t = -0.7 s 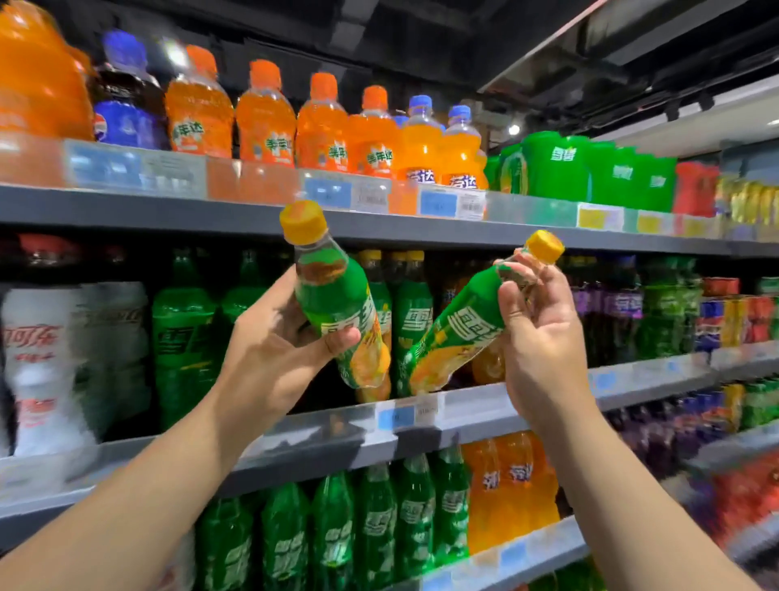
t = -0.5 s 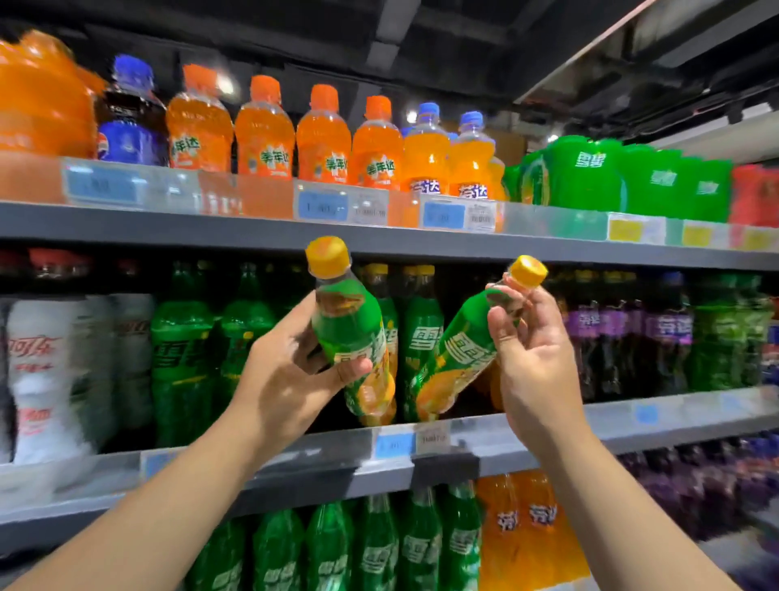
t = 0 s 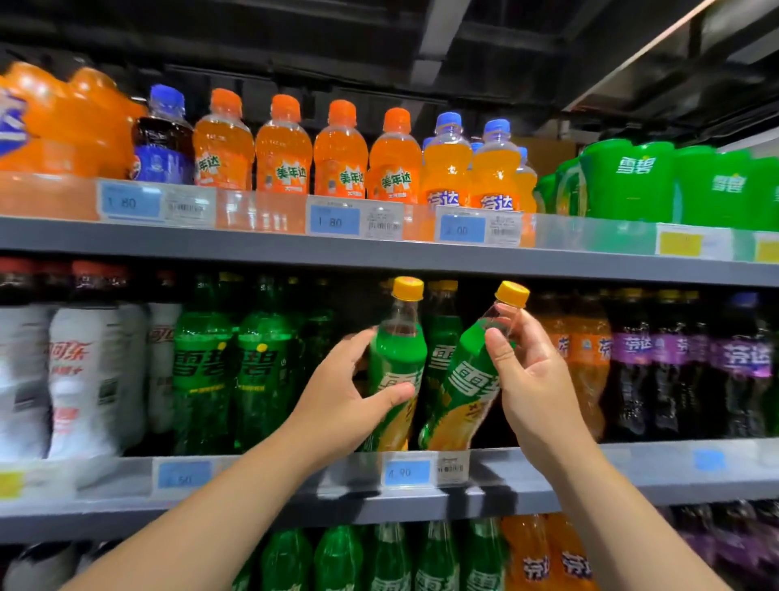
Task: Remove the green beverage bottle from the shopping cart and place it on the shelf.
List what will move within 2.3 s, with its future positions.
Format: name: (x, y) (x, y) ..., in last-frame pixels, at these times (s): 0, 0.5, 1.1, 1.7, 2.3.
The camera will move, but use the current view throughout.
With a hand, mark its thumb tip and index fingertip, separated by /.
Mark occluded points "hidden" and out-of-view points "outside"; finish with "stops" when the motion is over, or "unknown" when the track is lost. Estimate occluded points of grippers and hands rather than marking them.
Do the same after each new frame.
green Sprite bottle with yellow cap: (473, 375) (456, 372) (452, 370) (453, 367) (449, 363)
left hand: (415, 386)/(402, 335) (410, 361)/(396, 337) (420, 396)/(379, 361) (424, 413)/(408, 388) (426, 409)/(396, 363)
right hand: (487, 332)/(485, 308) (458, 312)/(466, 294) (431, 389)/(477, 341) (432, 401)/(450, 368) (430, 399)/(444, 363)

